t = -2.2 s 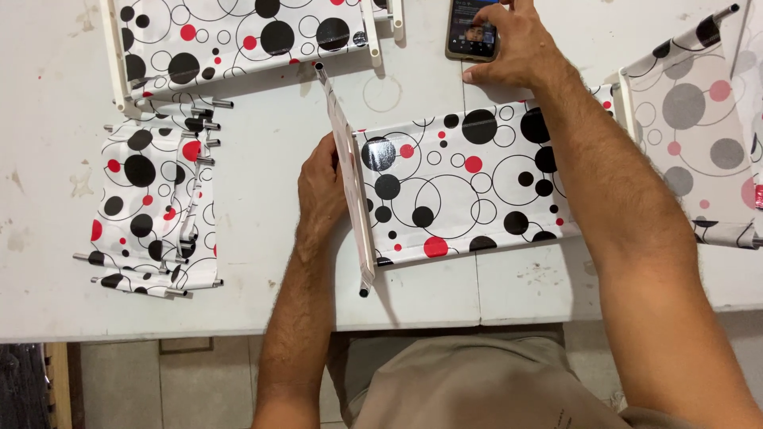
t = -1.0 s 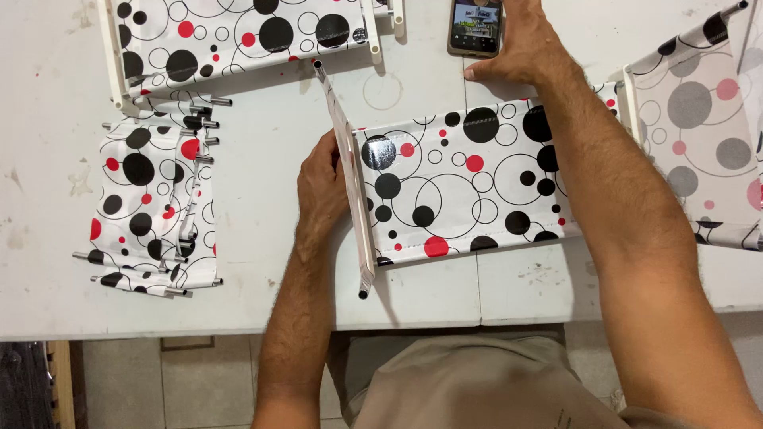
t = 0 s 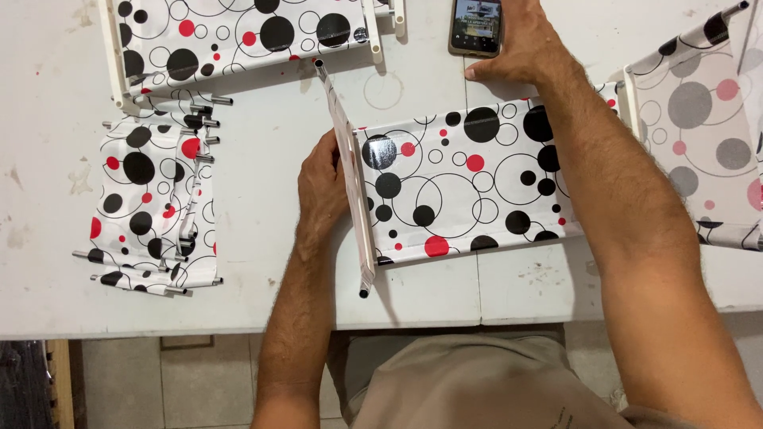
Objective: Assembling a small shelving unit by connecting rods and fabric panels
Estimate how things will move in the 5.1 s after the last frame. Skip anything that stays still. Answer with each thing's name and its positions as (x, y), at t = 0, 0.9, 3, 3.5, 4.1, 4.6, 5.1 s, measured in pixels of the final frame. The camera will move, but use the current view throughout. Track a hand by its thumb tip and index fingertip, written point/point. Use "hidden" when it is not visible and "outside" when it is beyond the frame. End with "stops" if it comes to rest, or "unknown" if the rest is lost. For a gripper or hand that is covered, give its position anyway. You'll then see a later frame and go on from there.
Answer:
dotted shelf base with two side panels: (473, 181) (478, 168) (474, 204) (474, 204) (474, 204) (458, 174) (454, 183)
dotted fabric shelf with white end bars: (243, 30) (243, 30) hidden outside (606, 173) (494, 154) (497, 151)
left hand: (348, 149)/(356, 136) (347, 155)/(354, 147) (530, 269)/(548, 280) (723, 237)/outside (317, 150)/(323, 130) (340, 94)/(365, 93) (342, 98)/(365, 101)
right hand: (467, 76)/(486, 8) (579, 275)/(592, 276) outside unknown

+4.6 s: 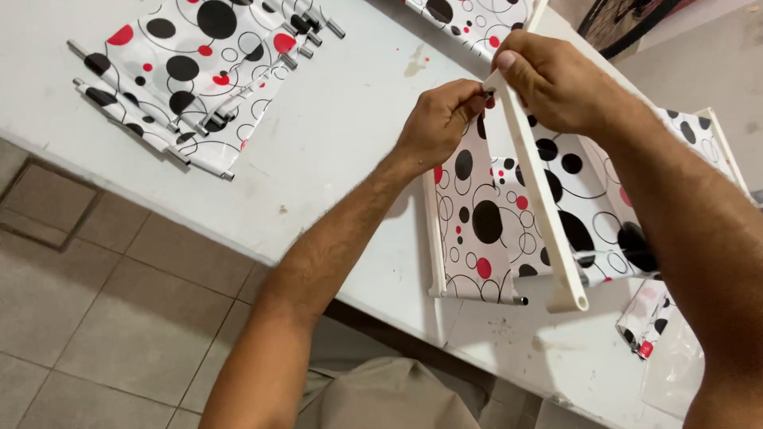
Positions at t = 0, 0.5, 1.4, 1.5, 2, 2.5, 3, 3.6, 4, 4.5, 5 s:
dotted shelf base with two side panels: (510, 214) (508, 218) (470, 202) (470, 205) (470, 211) (472, 209) (467, 219) (482, 220) (477, 225) (456, 230) (443, 231)
dotted fabric shelf with white end bars: (614, 203) (614, 203) (626, 201) (627, 201) (623, 205) (628, 202) (545, 146) (603, 187) (603, 205) (570, 216) (617, 231)
left hand: (483, 99)/(488, 112) (481, 103)/(486, 117) (528, 331)/(499, 313) (530, 324)/(511, 311) (528, 324)/(510, 314) (527, 317)/(499, 316) (354, 122)/(338, 122) (557, 355)/(557, 316) (568, 338)/(569, 327) (568, 339)/(561, 329) (538, 365)/(520, 341)
right hand: (496, 57)/(502, 88) (497, 71)/(508, 98) (545, 305)/(520, 285) (548, 299)/(525, 284) (535, 288)/(523, 284) (518, 304)/(515, 284) (668, 336)/(664, 306) (575, 309)/(594, 296) (574, 317)/(588, 291) (571, 328)/(581, 312) (626, 283)/(658, 271)

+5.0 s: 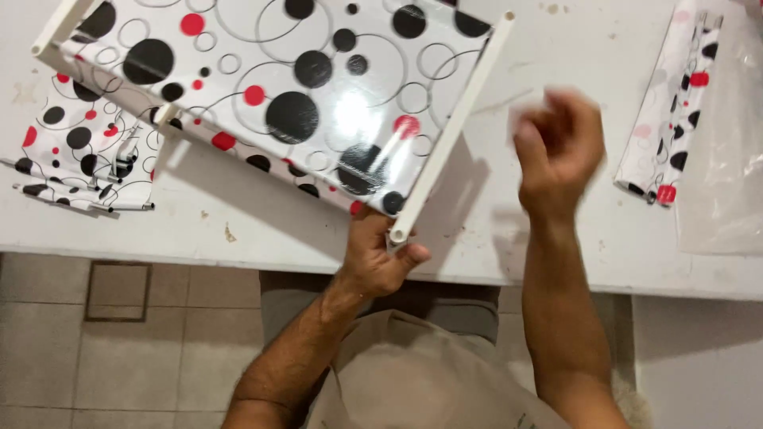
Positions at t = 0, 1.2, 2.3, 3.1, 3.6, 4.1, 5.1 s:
smartphone: hidden (434, 11) (434, 11) (434, 11) (434, 11) (434, 11) (500, 30)
dotted shelf base with two side panels: (262, 161) (391, 204) (389, 208) (389, 217) (414, 209) hidden hidden
dotted fabric shelf with white end bars: (286, 72) (362, 86) (354, 96) (344, 104) (275, 102) (270, 101) (263, 144)
left hand: (425, 249)/(416, 234) (500, 85)/(496, 88) (486, 101)/(480, 104) (507, 108)/(483, 102) (360, 316)/(361, 301) (576, 391)/(559, 358) (471, 302)/(478, 287)
right hand: (509, 125)/(535, 94) (477, 124)/(452, 121) (475, 120)/(448, 120) (480, 124)/(451, 125) (498, 116)/(461, 117) (502, 100)/(468, 104) (482, 71)/(539, 15)

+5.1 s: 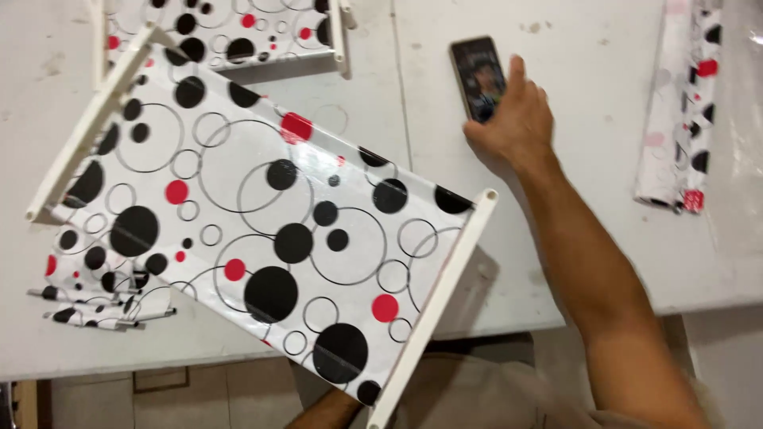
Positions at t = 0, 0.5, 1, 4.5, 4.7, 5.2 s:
smartphone: (480, 80) (576, 197) (563, 230) stops
dotted shelf base with two side panels: hidden hidden hidden (384, 268) (378, 244) (412, 153)
dotted fabric shelf with white end bars: (268, 214) (252, 201) (298, 235) (391, 171) (363, 156) (356, 68)
dotted fabric side panel with rods: (93, 262) (93, 262) hidden (115, 238) (69, 235) outside
left hand: (503, 340)/(508, 322) (422, 377)/(434, 359) outside (116, 171)/(125, 169) (54, 180)/(61, 160) outside
right hand: (470, 124)/(519, 59) (534, 235)/(623, 203) (517, 217)/(471, 175) (494, 241)/(512, 230) (506, 199)/(515, 198) (313, 264)/(323, 209)

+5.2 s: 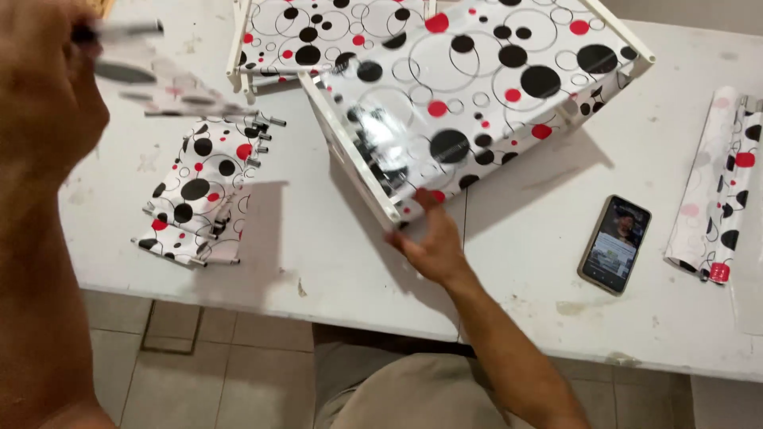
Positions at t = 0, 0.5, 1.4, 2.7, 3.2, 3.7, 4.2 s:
dotted shelf base with two side panels: (513, 153) (478, 240) (494, 244) stops
dotted fabric shelf with white end bars: (471, 83) (541, 114) (560, 139) stops
dotted fabric side panel with rods: (155, 74) (306, 183) (592, 182) (546, 190) (555, 195) (548, 201) (553, 216)
left hand: (80, 40)/(92, 20) (185, 77)/(171, 21) (463, 126)/(465, 53) (437, 137)/(428, 93) (440, 154)/(431, 91) (421, 143)/(412, 98) (433, 139)/(439, 109)
right hand: (388, 239)/(406, 195) (526, 276)/(514, 243) (713, 222)/outside (693, 243)/outside (685, 257)/outside (683, 265)/outside (701, 263)/(708, 270)

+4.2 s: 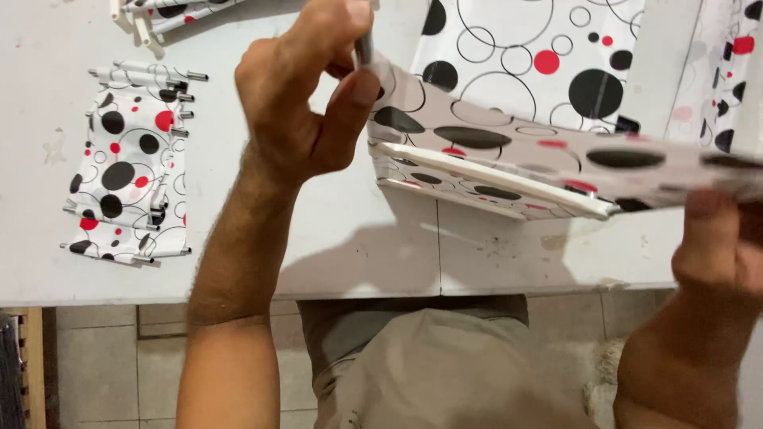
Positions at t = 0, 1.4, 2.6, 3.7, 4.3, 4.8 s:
dotted fabric shelf with white end bars: (525, 54) outside (458, 89) (486, 39) stops
dotted fabric side panel with rods: (536, 149) (500, 148) (79, 22) hidden hidden hidden
dotted fabric side panel with rods: (125, 155) (125, 155) (125, 155) (125, 155) (116, 150) (238, 169)
left hand: (361, 68)/(362, 19) (388, 211)/(385, 199) (80, 222)/(88, 209) (168, 198)/(169, 188) (155, 94)/(160, 80) (250, 178)/(253, 160)
right hand: (709, 178)/(716, 184) (554, 256)/(596, 216) (681, 164)/(687, 97) (431, 252)/(409, 214) (442, 287)/(435, 265) (401, 272)/(399, 243)

